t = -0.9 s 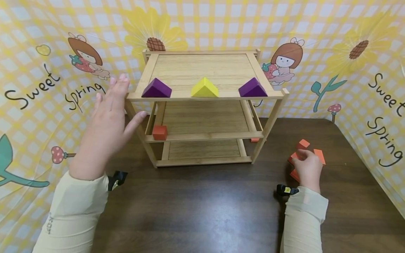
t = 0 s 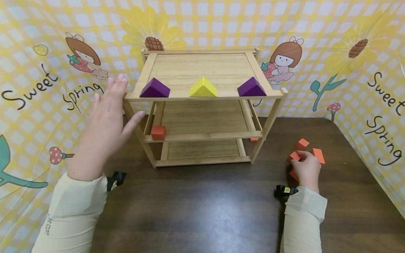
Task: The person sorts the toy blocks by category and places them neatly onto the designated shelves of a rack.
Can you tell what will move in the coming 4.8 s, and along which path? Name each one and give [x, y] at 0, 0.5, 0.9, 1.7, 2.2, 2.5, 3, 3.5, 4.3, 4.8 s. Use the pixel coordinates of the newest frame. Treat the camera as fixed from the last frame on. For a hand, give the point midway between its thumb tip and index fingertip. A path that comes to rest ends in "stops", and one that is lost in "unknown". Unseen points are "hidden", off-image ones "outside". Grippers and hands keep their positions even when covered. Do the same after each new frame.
orange cube block: [294, 157] [293, 156] [291, 153] [289, 147] [286, 145] [285, 143] [288, 140] [288, 137] [274, 135] [262, 134]
right hand: [287, 156] [286, 154] [283, 152] [283, 146] [280, 144] [279, 142] [281, 138] [281, 136] [267, 135] [256, 134]

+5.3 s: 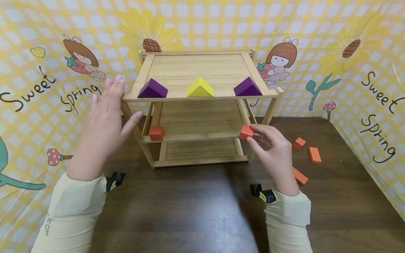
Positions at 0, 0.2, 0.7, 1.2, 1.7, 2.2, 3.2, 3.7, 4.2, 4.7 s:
orange cube block: [246, 132] [240, 133] [227, 132] [214, 130] [206, 131] stops
right hand: [241, 132] [235, 133] [223, 131] [210, 130] [202, 129] [200, 129] [199, 130] [201, 129] [204, 129] [218, 129]

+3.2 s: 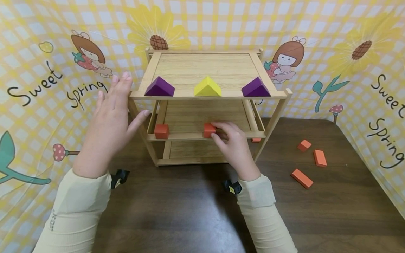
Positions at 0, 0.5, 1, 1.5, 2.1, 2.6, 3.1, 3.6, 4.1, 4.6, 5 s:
right hand: [205, 129] [207, 129] [210, 129] [224, 129] [251, 125] [274, 121] [289, 119] [291, 124] [296, 130] [299, 136] [300, 141]

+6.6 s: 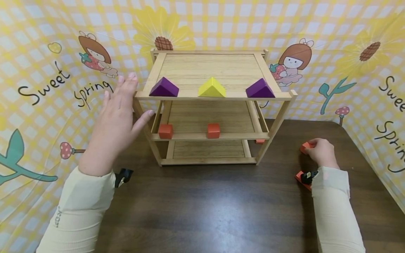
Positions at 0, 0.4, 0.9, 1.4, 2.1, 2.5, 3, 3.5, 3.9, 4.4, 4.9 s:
orange cube block: [306, 148] [305, 148] [303, 145] [301, 143] [297, 137] [297, 135] [296, 133] [297, 132] [294, 132] [282, 133] [270, 132]
right hand: [299, 146] [298, 146] [296, 142] [294, 141] [290, 136] [290, 134] [288, 132] [289, 130] [287, 131] [276, 133] [265, 132]

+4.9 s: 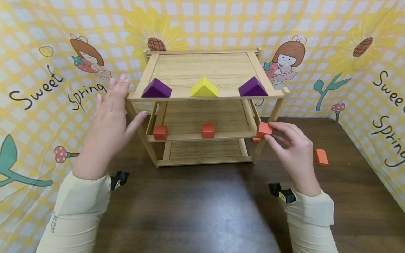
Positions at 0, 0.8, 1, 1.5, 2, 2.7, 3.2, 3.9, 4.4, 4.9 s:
orange cube block: [265, 130] [253, 129] [250, 129] [248, 129] stops
right hand: [259, 130] [248, 128] [246, 129] [243, 129] [243, 128] [243, 128] [248, 127] [267, 123] [271, 124] [262, 131]

